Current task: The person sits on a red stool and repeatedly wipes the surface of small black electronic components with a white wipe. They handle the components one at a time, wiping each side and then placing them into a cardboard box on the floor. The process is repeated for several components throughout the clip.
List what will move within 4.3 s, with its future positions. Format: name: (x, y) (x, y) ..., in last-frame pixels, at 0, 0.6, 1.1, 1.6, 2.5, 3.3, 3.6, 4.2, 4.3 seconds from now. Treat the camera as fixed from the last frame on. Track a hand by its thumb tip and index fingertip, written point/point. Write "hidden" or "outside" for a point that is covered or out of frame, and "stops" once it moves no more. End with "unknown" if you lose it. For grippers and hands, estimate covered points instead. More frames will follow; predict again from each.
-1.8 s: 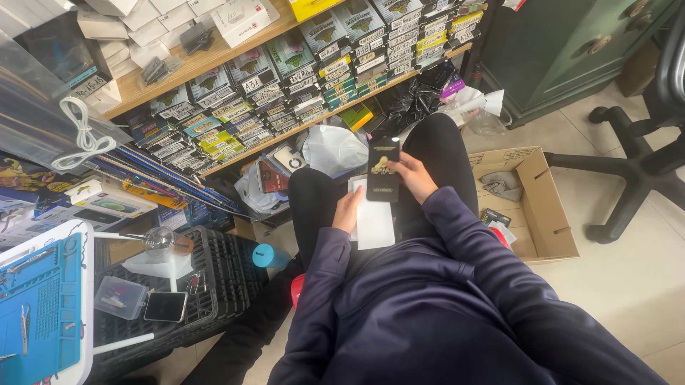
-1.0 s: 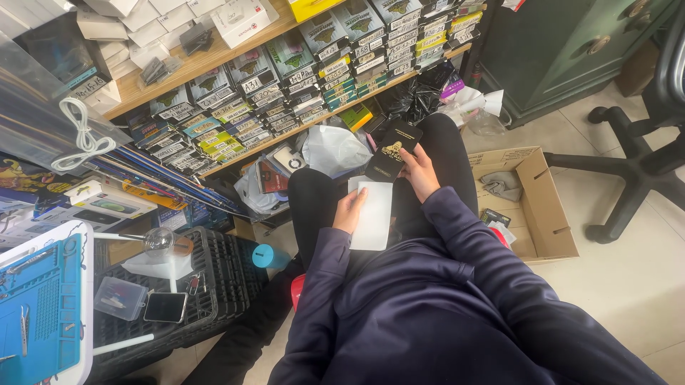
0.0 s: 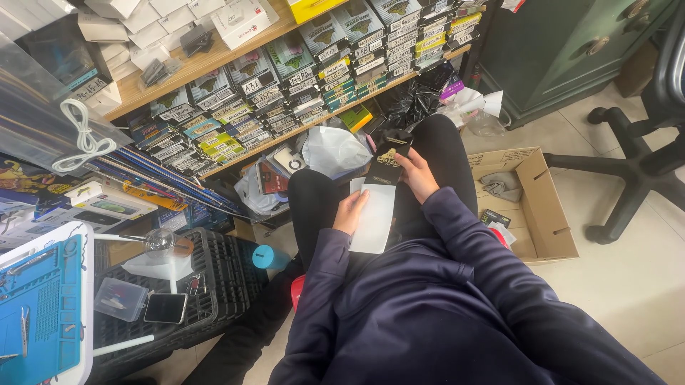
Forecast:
black screen protector with gold logo: (387, 161) (380, 174) (374, 175) hidden hidden hidden hidden hidden hidden
white paper sleeve: (372, 218) (372, 218) (370, 217) (368, 214) (457, 113) (504, 221) (496, 221) (505, 229) (505, 229)
stack of white paper sleeves: (356, 185) (356, 185) (352, 185) (353, 181) (367, 212) stops
left hand: (370, 192)/(375, 196) (372, 191)/(378, 196) (364, 190)/(369, 197) (363, 186)/(365, 198) (356, 190)/(375, 192) (357, 192)/(374, 196) (356, 191)/(372, 195) (359, 206)/(360, 190) (360, 203)/(355, 184)
right hand: (393, 154)/(390, 146) (383, 171)/(388, 145) (380, 173)/(379, 163) (375, 184)/(374, 187) (475, 126)/(474, 121) (517, 234)/(520, 231) (503, 241)/(504, 232) (501, 189)/(506, 182) (492, 144)/(496, 135)

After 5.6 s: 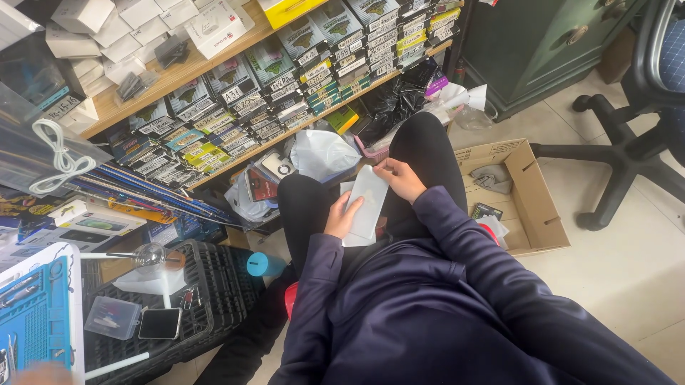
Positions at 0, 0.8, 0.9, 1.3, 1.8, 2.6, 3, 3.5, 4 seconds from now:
black screen protector with gold logo: hidden (381, 164) (381, 163) (382, 161) (395, 146) (375, 173) (368, 170) (369, 170) (373, 174)
white paper sleeve: (366, 202) (368, 205) (368, 205) (368, 205) (360, 204) (350, 190) stops
stack of white paper sleeves: (356, 236) (355, 241) (355, 242) (355, 241) (360, 238) (360, 224) stops
left hand: (367, 200)/(365, 195) (369, 199)/(369, 201) (369, 199)/(369, 199) (368, 199)/(369, 199) (360, 194)/(362, 195) (359, 193)/(359, 207) (352, 190)/(354, 203) (348, 192)/(351, 203) (353, 194)/(356, 207)
right hand: (375, 168)/(375, 174) (375, 155)/(377, 162) (382, 151)/(382, 159) (383, 147)/(377, 156) (407, 137)/(397, 137) (378, 162)/(388, 137) (359, 197)/(348, 190) (361, 177)/(354, 167) (372, 168)/(379, 139)

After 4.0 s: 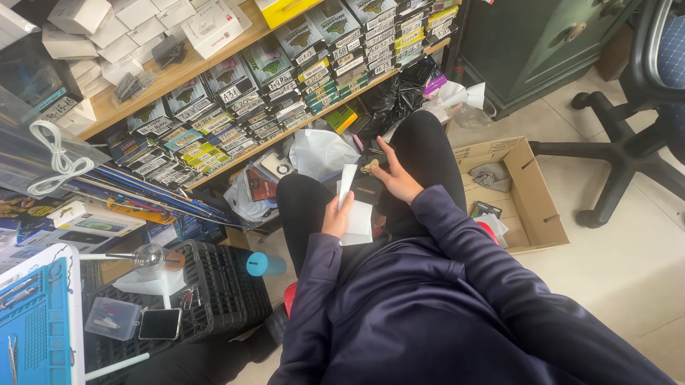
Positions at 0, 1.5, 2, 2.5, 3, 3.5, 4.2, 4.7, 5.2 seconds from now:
black screen protector with gold logo: (370, 172) (357, 166) (356, 167) (363, 169) (364, 169) (368, 171) (363, 168) (365, 171) (369, 174)
right hand: (370, 166)/(376, 137) (355, 195)/(344, 190) (355, 186)/(345, 181) (371, 163)/(369, 146) (357, 193)/(347, 189) (356, 185)/(346, 173) (356, 197)/(344, 188) (361, 175)/(354, 161) (369, 164)/(374, 137)

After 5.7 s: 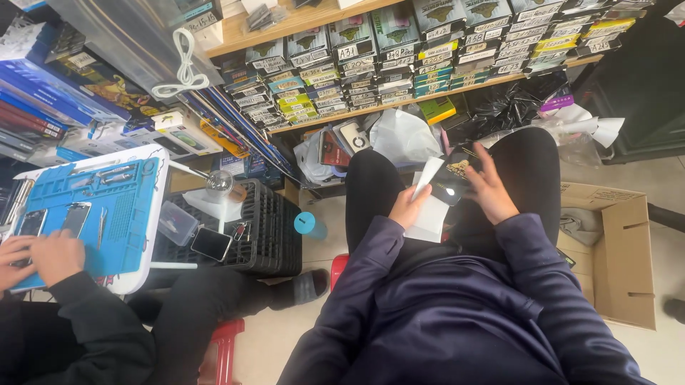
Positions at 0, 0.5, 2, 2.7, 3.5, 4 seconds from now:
black screen protector with gold logo: (456, 173) (445, 163) (458, 171) (461, 170) (474, 151) (471, 155)
white paper sleeve: (427, 179) (415, 175) (425, 180) (436, 207) (440, 210) (441, 210)
stack of white paper sleeves: (429, 217) (423, 211) (428, 215) (414, 182) (420, 181) (422, 180)
right hand: (467, 167)/(476, 142) (451, 180)/(439, 178) (484, 161)/(509, 144) (469, 168)/(470, 170) (481, 158)/(482, 149) (478, 159)/(478, 148)

